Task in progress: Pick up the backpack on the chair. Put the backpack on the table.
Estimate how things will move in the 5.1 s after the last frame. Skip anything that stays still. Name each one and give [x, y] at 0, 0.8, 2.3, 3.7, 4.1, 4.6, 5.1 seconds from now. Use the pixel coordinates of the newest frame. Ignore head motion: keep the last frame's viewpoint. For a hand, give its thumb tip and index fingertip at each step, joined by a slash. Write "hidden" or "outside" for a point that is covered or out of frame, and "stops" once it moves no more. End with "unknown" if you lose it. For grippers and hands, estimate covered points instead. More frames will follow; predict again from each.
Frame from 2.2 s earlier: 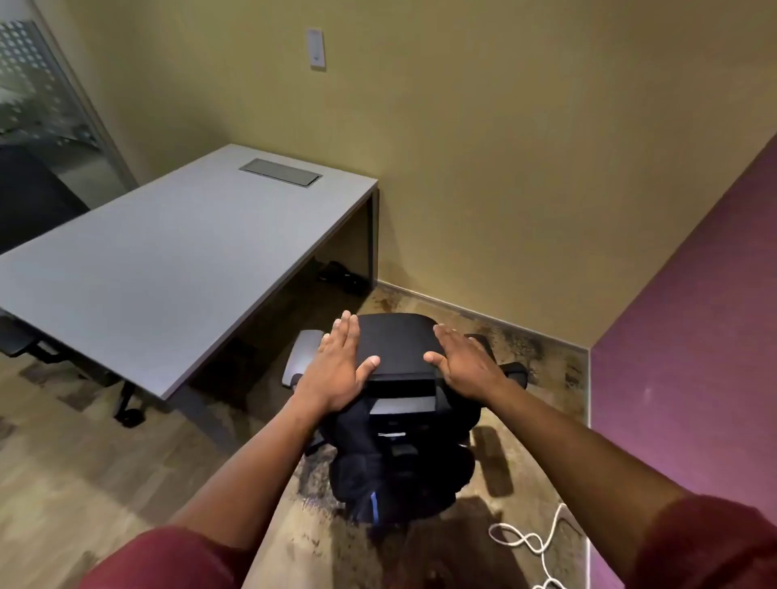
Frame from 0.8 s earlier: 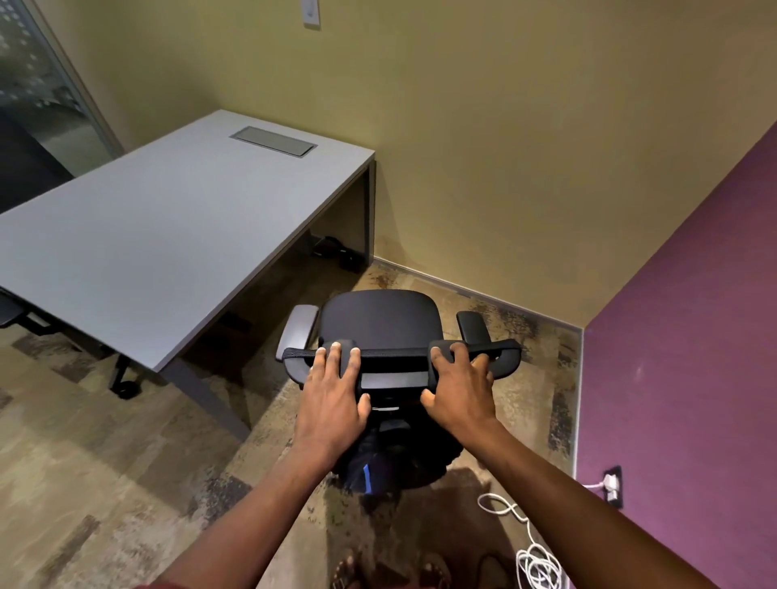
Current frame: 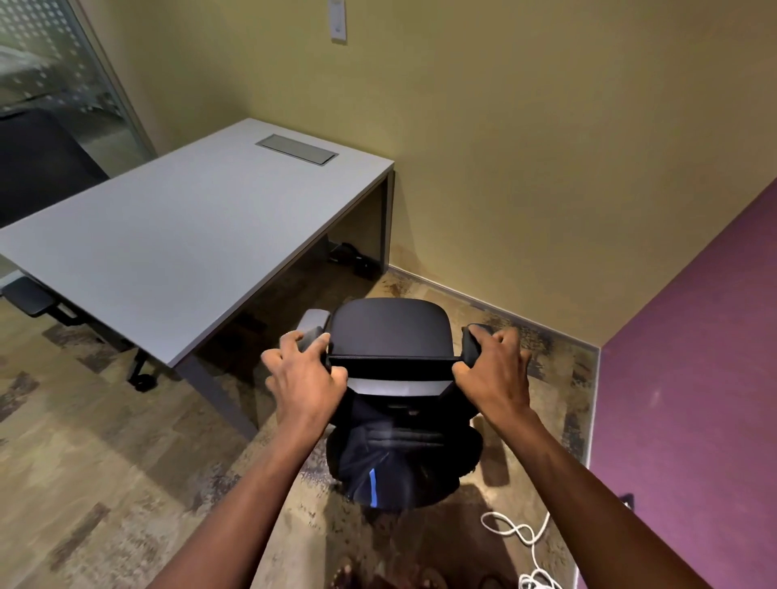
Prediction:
black backpack with blue stripe: [403, 455] [443, 474] [616, 501] [712, 445] [732, 376] [653, 307] [629, 256]
left hand: [333, 369]/[325, 337] [358, 398]/[336, 387] [585, 375]/[601, 358] [711, 333]/[742, 317] [726, 269]/[761, 257] [654, 209]/[691, 200] [603, 207]/[579, 162]
right hand: [463, 364]/[471, 330] [517, 375]/[532, 334] [697, 372]/[695, 336] [769, 284]/outside outside [717, 271]/[738, 259] [676, 202]/[684, 191]

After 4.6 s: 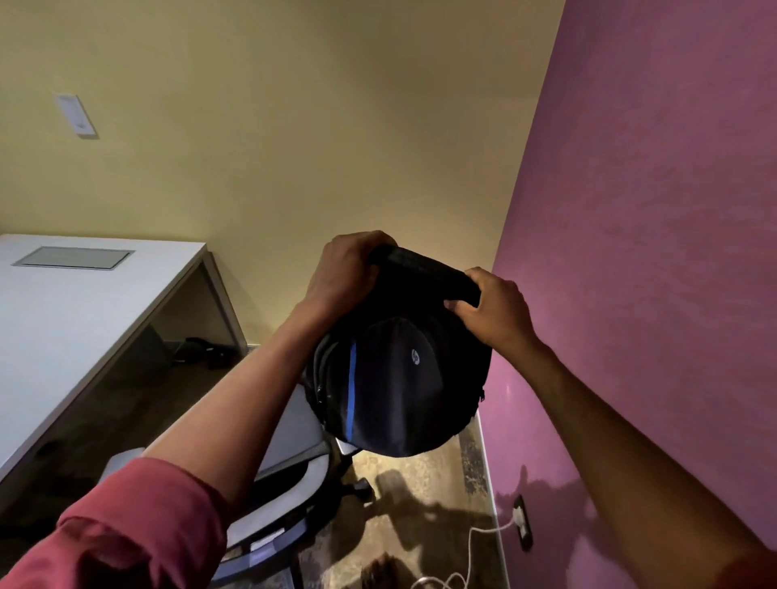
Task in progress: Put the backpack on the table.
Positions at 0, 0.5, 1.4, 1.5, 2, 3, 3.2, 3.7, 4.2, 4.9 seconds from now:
black backpack with blue stripe: [401, 358] [397, 332] [362, 286] [357, 282] [310, 259] [168, 244] [142, 235] [116, 235] [108, 240] [132, 236]
left hand: [366, 265]/[393, 248] [353, 262]/[323, 224] [323, 216]/[323, 209] [324, 206]/[320, 204] [288, 198]/[283, 185] [154, 160]/[148, 152] [131, 151]/[123, 143] [122, 144]/[107, 141] [143, 160]/[121, 156] [166, 171]/[147, 162]
right hand: [444, 302]/[458, 285] [410, 241]/[413, 230] [394, 191]/[392, 180] [388, 185]/[384, 175] [352, 164]/[342, 156] [181, 131]/[178, 127] [144, 115]/[137, 116] [85, 99]/[90, 108] [104, 129]/[88, 122] [107, 136]/[95, 121]

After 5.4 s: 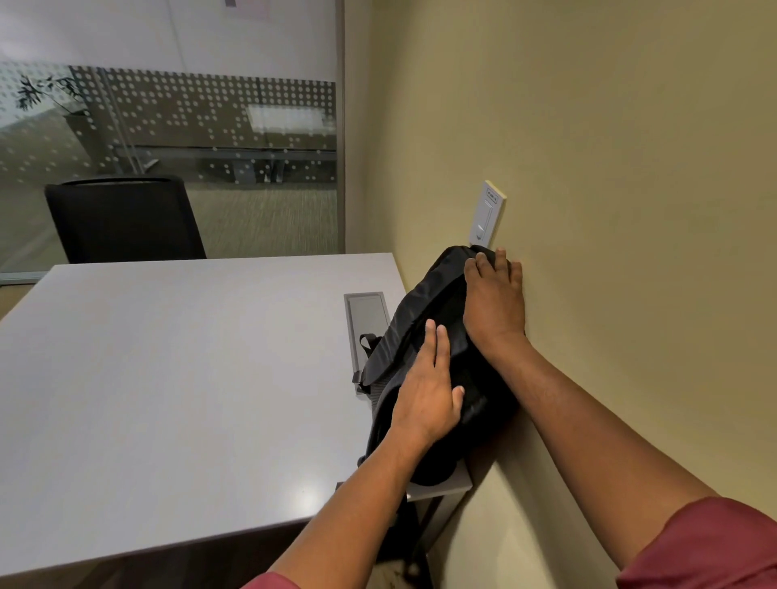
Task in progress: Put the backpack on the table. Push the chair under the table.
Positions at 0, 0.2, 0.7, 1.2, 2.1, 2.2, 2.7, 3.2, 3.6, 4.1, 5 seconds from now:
black backpack with blue stripe: [439, 362] [430, 376] stops
left hand: [462, 386]/[440, 328] [457, 395]/[439, 337] [378, 401]/[373, 363] [246, 566]/[248, 511] outside outside unknown
right hand: [477, 289]/[476, 254] [456, 302]/[450, 268] [405, 341]/[406, 310] [315, 509]/[329, 450] outside outside unknown

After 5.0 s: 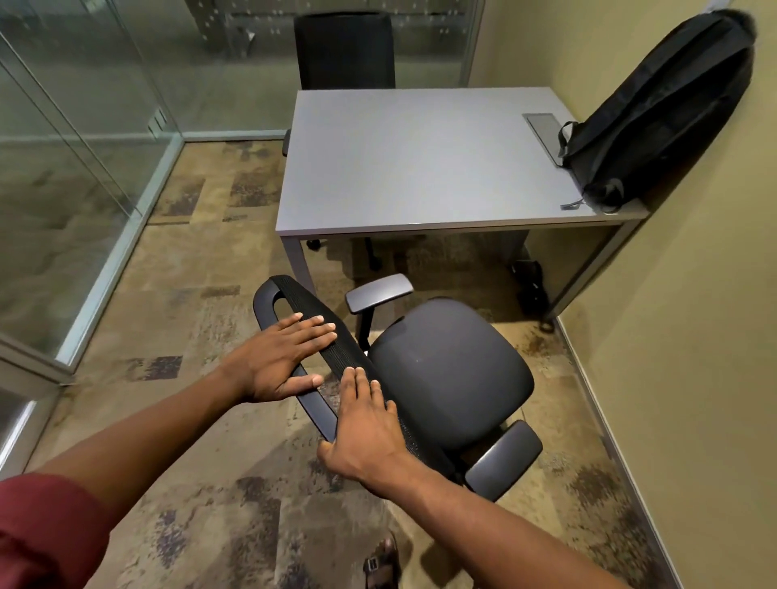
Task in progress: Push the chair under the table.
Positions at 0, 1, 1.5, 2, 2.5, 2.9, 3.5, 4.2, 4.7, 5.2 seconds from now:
black office chair with armrests: [395, 389] [495, 358] [517, 351] [544, 327] [563, 291] [568, 252] [564, 224] [565, 207] [561, 204] [558, 202]
left hand: [324, 373]/[335, 328] [465, 364]/[452, 346] [492, 356]/[481, 341] [525, 326]/[511, 314] [551, 279]/[534, 284] [560, 242]/[548, 253] [549, 203]/[538, 209] [543, 183]/[531, 190] [535, 180]/[526, 184] [533, 178]/[524, 185]
right hand: [319, 441]/[350, 366] [531, 415]/[511, 356] [566, 396]/[539, 344] [582, 364]/[565, 315] [610, 314]/[585, 277] [623, 269]/[590, 238] [598, 234]/[577, 205] [590, 204]/[572, 185] [584, 200]/[568, 182] [580, 188]/[567, 180]

